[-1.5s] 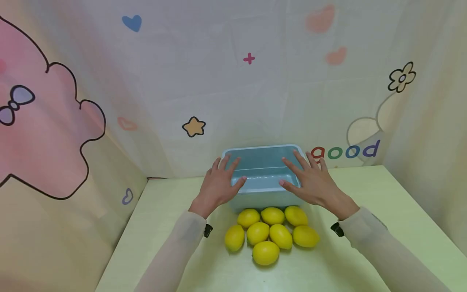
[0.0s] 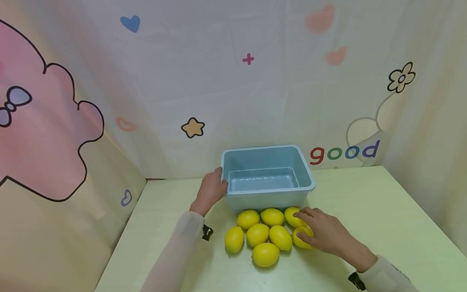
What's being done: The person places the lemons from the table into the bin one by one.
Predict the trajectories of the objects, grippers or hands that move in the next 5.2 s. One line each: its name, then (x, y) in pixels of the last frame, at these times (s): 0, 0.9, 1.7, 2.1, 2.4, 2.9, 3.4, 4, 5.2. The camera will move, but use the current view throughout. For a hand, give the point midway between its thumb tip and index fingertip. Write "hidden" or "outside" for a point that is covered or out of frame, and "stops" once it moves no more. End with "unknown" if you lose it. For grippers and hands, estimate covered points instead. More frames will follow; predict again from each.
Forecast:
yellow lemon: (303, 237) (302, 240) (302, 244) (304, 237) (303, 227) (300, 207) (296, 194) (290, 184) (274, 148)
right hand: (294, 220) (294, 234) (294, 240) (296, 234) (293, 223) (289, 204) (285, 192) (280, 182) (268, 152)

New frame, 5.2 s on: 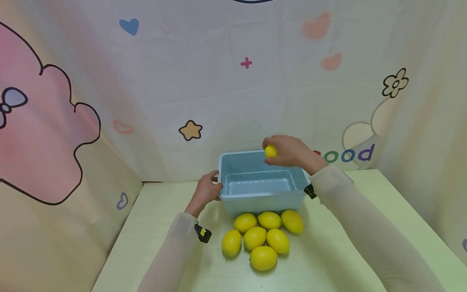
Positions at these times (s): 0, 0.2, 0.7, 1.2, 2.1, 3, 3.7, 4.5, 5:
yellow lemon: (271, 152) (268, 151) (265, 156) (268, 161) (277, 191) stops
right hand: (265, 156) (263, 155) (261, 162) (262, 166) (265, 165) (267, 167) (267, 176) (270, 198) (271, 214)

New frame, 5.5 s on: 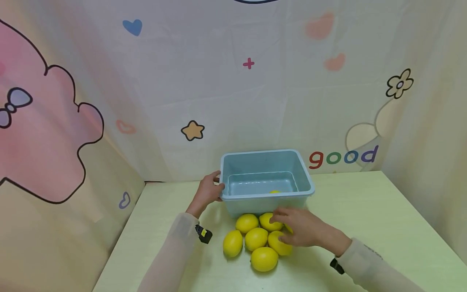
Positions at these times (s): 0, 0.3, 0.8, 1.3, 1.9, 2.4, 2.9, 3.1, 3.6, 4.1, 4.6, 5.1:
yellow lemon: (279, 243) (279, 243) (279, 243) (278, 244) (279, 248) (280, 244) (282, 229) (282, 221) (283, 198) (283, 178) (280, 165) (277, 154)
right hand: (275, 225) (275, 230) (274, 236) (272, 240) (272, 245) (273, 240) (275, 226) (275, 217) (275, 197) (274, 179) (271, 166) (269, 156)

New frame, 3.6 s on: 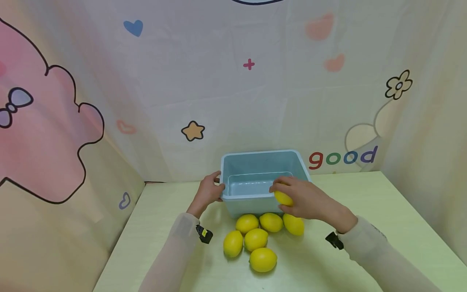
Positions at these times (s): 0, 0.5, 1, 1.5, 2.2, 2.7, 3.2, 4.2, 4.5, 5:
yellow lemon: (284, 198) (284, 178) (281, 166) (278, 155) (270, 147) (267, 151) (272, 161) (253, 187) stops
right hand: (275, 197) (274, 179) (271, 166) (269, 156) (262, 150) (261, 156) (265, 163) (267, 159) (265, 155) (266, 159)

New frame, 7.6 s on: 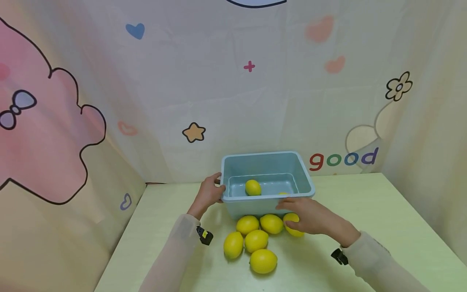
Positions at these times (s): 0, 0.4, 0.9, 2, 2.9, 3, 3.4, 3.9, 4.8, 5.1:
yellow lemon: (293, 225) (293, 225) (291, 226) (293, 231) (293, 232) (294, 232) (294, 231) (294, 231) (297, 224) (297, 213)
right hand: (280, 213) (282, 217) (284, 221) (286, 228) (287, 228) (287, 228) (288, 228) (288, 228) (289, 221) (287, 210)

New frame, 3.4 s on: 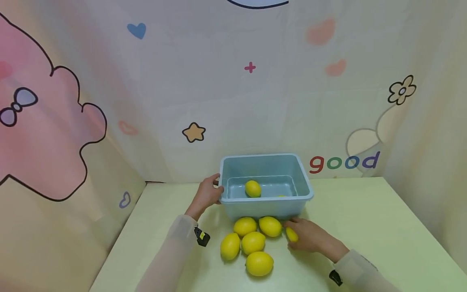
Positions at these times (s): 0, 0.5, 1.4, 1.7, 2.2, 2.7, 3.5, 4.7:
yellow lemon: (292, 234) (291, 234) (294, 227) (294, 217) (292, 198) (288, 183) (280, 167) (271, 153)
right hand: (285, 231) (286, 231) (286, 224) (285, 213) (282, 195) (279, 182) (271, 167) (265, 156)

